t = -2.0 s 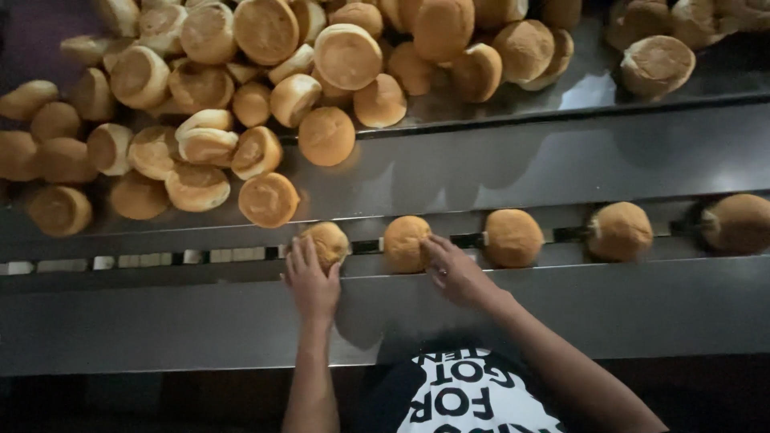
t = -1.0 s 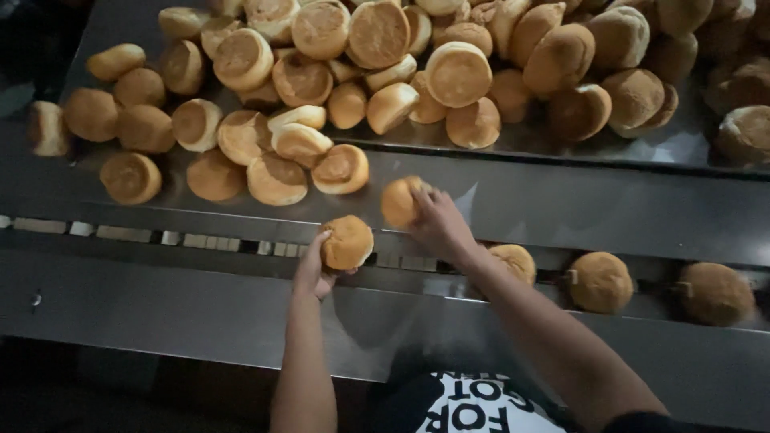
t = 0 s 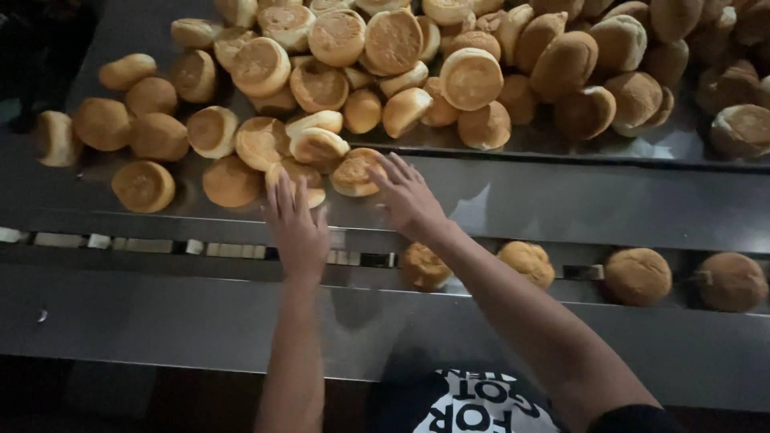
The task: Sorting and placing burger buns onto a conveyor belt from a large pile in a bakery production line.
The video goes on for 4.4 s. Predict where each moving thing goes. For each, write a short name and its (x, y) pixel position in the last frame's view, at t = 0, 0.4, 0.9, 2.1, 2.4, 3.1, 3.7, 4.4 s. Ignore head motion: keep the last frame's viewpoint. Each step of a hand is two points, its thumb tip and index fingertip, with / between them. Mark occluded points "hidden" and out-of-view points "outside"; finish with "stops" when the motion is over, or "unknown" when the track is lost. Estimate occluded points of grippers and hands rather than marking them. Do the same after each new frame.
burger bun: (357, 172) (361, 211) (436, 256) outside outside outside hidden hidden
burger bun: (297, 183) (299, 190) (362, 198) outside outside outside outside hidden
burger bun: (261, 142) (261, 142) (261, 142) (563, 254) (765, 269) stops
burger bun: (319, 147) (319, 147) (319, 147) (319, 147) (319, 147) (319, 147) (551, 233) (516, 261)
burger bun: (315, 123) (315, 123) (315, 123) (315, 123) (315, 123) (435, 242) (466, 262) (442, 245)
burger bun: hidden hidden hidden (415, 209) (420, 220) (472, 265) (541, 280) (541, 280)
left hand: (323, 211)/(302, 177) (308, 213)/(301, 180) (367, 193)/(354, 188) (430, 217)/(419, 190) (422, 229)/(424, 201) (424, 231)/(430, 199) (421, 258)/(429, 222) (428, 275)/(424, 252)
right hand: (380, 212)/(366, 170) (378, 227)/(371, 203) (457, 253)/(455, 241) (469, 281)/(481, 240) (491, 253)/(499, 210) (484, 254)/(490, 251) (539, 239)/(553, 225) (510, 254)/(518, 236)

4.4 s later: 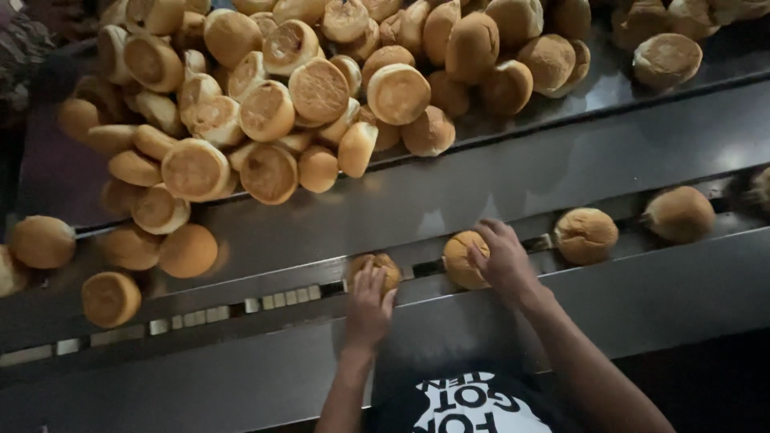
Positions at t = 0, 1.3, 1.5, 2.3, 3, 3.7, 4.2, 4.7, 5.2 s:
burger bun: (467, 259) (736, 198) (736, 198) hidden hidden hidden hidden hidden hidden
burger bun: (374, 274) (632, 214) (632, 214) (632, 214) hidden hidden hidden hidden hidden
burger bun: (398, 94) (412, 265) (427, 269) (661, 224) (661, 224) (661, 224) (661, 224) hidden hidden
burger bun: (357, 148) (334, 268) (345, 290) (550, 252) (550, 252) (550, 252) (550, 252) (550, 252) hidden
burger bun: (428, 131) (428, 131) (428, 131) (445, 132) (384, 279) (451, 265) (501, 242) stops
burger bun: (318, 168) (318, 168) (318, 168) (308, 165) (276, 306) (310, 311) stops
burger bun: (268, 173) (268, 173) (268, 173) (268, 173) (268, 173) (275, 170) (362, 254) (346, 286) (370, 283)
burger bun: (319, 91) (319, 91) (319, 91) (319, 91) (319, 91) (319, 91) (319, 91) (319, 91) (343, 141)
burger bun: (267, 111) (267, 111) (267, 111) (267, 111) (267, 111) (267, 111) (267, 111) (267, 111) (298, 176)
left hand: (395, 290)/(385, 269) (332, 295)/(320, 262) (358, 312)/(354, 284) (348, 185)/(319, 154) (315, 316)/(295, 291) (300, 177)/(268, 147) (390, 241)/(390, 210) (308, 145)/(267, 100) (323, 196)/(313, 171)
right hand: (469, 247)/(473, 227) (431, 290)/(404, 257) (433, 270)/(423, 248) (445, 154)/(446, 129) (408, 274)/(409, 249) (469, 288)/(469, 263) (407, 264)/(433, 216) (389, 305)/(385, 254) (390, 238)/(402, 188)

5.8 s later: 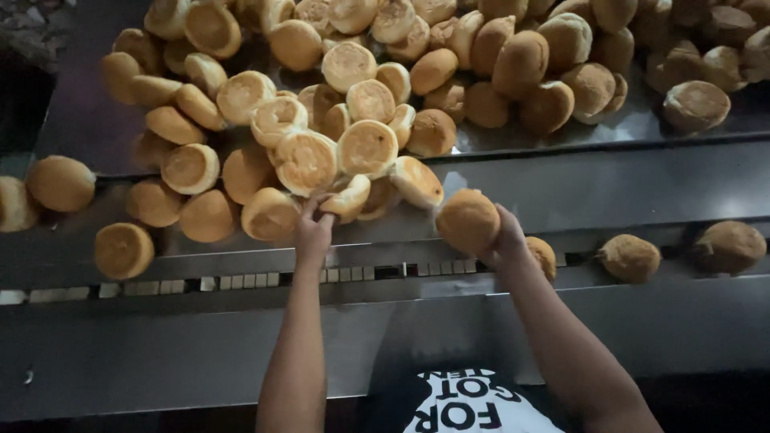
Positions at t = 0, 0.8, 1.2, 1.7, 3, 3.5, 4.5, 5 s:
burger bun: (468, 221) (621, 256) (621, 256) (621, 256) hidden hidden hidden hidden
burger bun: (416, 182) (421, 169) (444, 224) (531, 265) (698, 252) (698, 252) hidden hidden
burger bun: (380, 196) (380, 196) (376, 215) (442, 267) (603, 257) (603, 257) (603, 257) hidden
burger bun: (346, 198) (367, 201) (367, 201) (367, 201) (487, 269) (666, 257) stops
burger bun: (367, 149) (367, 149) (367, 149) (367, 149) (424, 265) (424, 268) (604, 255) (604, 255)
burger bun: hidden hidden hidden hidden (332, 217) (343, 212) (443, 268) (518, 261)
burger bun: (124, 250) (124, 250) (124, 250) (124, 250) (124, 250) (124, 250) (326, 275) (427, 270)
left hand: (330, 215)/(332, 193) (397, 224)/(383, 194) (378, 230)/(371, 212) (420, 263)/(410, 246) (405, 252)/(406, 260) (342, 229)/(328, 207) (368, 273)/(352, 257) (399, 273)/(397, 259)
right hand: (465, 215)/(467, 200) (427, 209)/(434, 168) (445, 218)/(442, 217) (537, 239)/(549, 226) (465, 267)/(464, 240) (432, 278)/(435, 252) (459, 271)/(460, 246) (446, 284)/(446, 238)

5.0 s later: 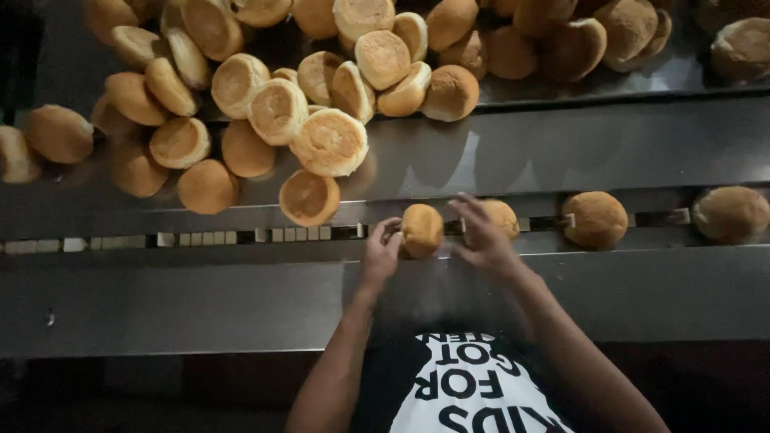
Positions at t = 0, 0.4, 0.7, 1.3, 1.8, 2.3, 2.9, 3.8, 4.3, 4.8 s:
burger bun: (309, 197) (307, 192) (322, 208) (284, 226) (478, 206) stops
burger bun: (330, 142) (330, 142) (330, 142) (377, 215) (489, 220) (590, 204) (590, 204) (590, 204) hidden hidden
burger bun: (450, 93) (450, 93) (450, 93) (450, 93) (450, 93) (452, 87) (424, 205) (456, 258) stops
burger bun: (404, 90) (404, 90) (404, 90) (404, 90) (404, 90) (413, 87) (338, 202) (413, 230) (433, 236) (465, 261)
burger bun: hidden hidden hidden hidden hidden hidden (380, 161) (332, 238) (350, 237) (459, 286)
burger bun: hidden hidden hidden hidden hidden hidden (369, 111) (369, 111) (369, 111) (394, 134)
burger bun: (207, 186) (207, 186) (207, 186) (207, 186) (207, 186) (207, 186) (207, 186) (207, 186) (207, 186) (275, 233)
left hand: (400, 234)/(399, 219) (348, 220)/(312, 190) (338, 230)/(319, 202) (309, 229)/(287, 215) (364, 191)/(347, 169) (425, 126)/(411, 96) (320, 214)/(316, 205) (312, 244)/(316, 227) (372, 233)/(364, 221) (343, 197)/(338, 163)
right hand: (448, 246)/(449, 198) (433, 236)/(428, 216) (368, 198)/(354, 155) (432, 198)/(429, 197) (513, 198)/(519, 185) (452, 122)/(474, 72) (456, 219)/(454, 187) (426, 208)/(444, 204) (468, 219)/(476, 228) (411, 179)/(391, 146)

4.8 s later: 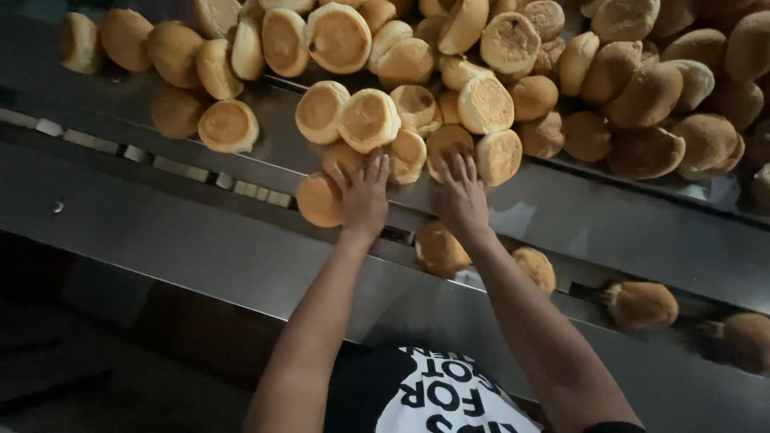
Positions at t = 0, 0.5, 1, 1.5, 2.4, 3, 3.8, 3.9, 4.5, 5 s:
burger bun: (449, 149) (412, 236) (477, 250) (494, 263) (604, 356) (604, 356) (604, 356) (604, 356) hidden hidden
burger bun: (320, 200) (491, 327) (491, 327) (491, 327) (491, 327) (491, 327) (491, 327) (491, 327) hidden hidden
burger bun: (343, 161) (349, 152) (340, 193) (324, 217) (557, 282) stops
burger bun: (404, 156) (404, 156) (404, 156) (404, 156) (404, 156) (384, 198) (424, 235) (463, 246) (718, 321) (718, 321)
burger bun: (369, 119) (369, 119) (369, 119) (369, 119) (369, 119) (318, 155) (364, 196) (357, 194) (636, 296) (636, 296)
burger bun: hidden hidden hidden hidden hidden (426, 175) (426, 175) (426, 175) (484, 256) (654, 275)
left hand: (376, 191)/(384, 157) (357, 167)/(340, 141) (341, 186)/(322, 181) (341, 228)/(323, 204) (352, 190)/(328, 149) (323, 149)/(306, 140) (406, 204)/(386, 162) (405, 213)/(387, 166) (450, 245)/(461, 227) (384, 227)/(382, 207)
right hand: (445, 196)/(438, 160) (427, 239)/(433, 225) (425, 258)/(433, 232) (477, 266)/(497, 234) (442, 241)/(447, 213) (412, 187)/(412, 186) (456, 208)/(441, 215) (493, 220)/(476, 228) (467, 267)/(471, 229) (499, 294)/(505, 279)

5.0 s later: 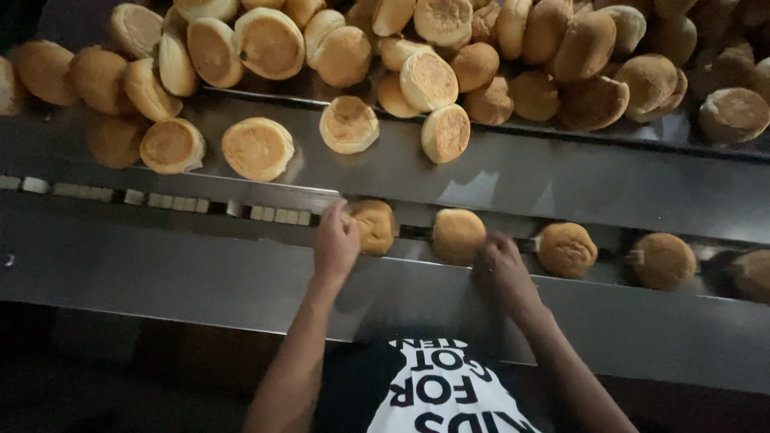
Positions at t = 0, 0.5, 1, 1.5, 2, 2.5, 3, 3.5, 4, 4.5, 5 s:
burger bun: (372, 226) (547, 231) (547, 231) (547, 231) (547, 231) (547, 231) (547, 231) hidden hidden hidden hidden
burger bun: (349, 124) (349, 124) (340, 129) (380, 162) (389, 224) (433, 208) (458, 202) (458, 202) (458, 202) (458, 202) hidden
burger bun: (445, 133) (445, 133) (421, 167) (397, 258) (482, 224) (520, 196) (520, 196) (520, 196) hidden hidden hidden
burger bun: hidden hidden (419, 121) (419, 121) (419, 121) (521, 177) (397, 233) (388, 214) (406, 203) stops
burger bun: hidden hidden (486, 132) (486, 132) (486, 132) (486, 132) (335, 174) (268, 193) (280, 186) stops
burger bun: hidden hidden (380, 104) (380, 104) (380, 104) (380, 104) (380, 104) (380, 104) (350, 116) (279, 203) (298, 199)
burger bun: (257, 148) (257, 148) (257, 148) (257, 148) (257, 148) (257, 148) (257, 148) (257, 148) (257, 148) (260, 177) (297, 212)
left hand: (350, 223)/(346, 203) (378, 190)/(366, 158) (351, 153)/(333, 139) (413, 189)/(383, 174) (378, 251)/(370, 223) (421, 223)/(416, 213) (370, 194)/(362, 203) (326, 213)/(305, 206) (304, 181)/(273, 147) (260, 191)/(253, 192) (199, 169)/(176, 152)
right hand: (477, 269)/(480, 253) (451, 197)/(468, 158) (425, 170)/(424, 153) (405, 245)/(390, 216) (497, 236)/(502, 215) (512, 198)/(535, 161) (421, 267)/(407, 220) (416, 257)/(429, 212) (397, 159)/(404, 110) (349, 247)/(339, 201) (369, 244)/(365, 207)

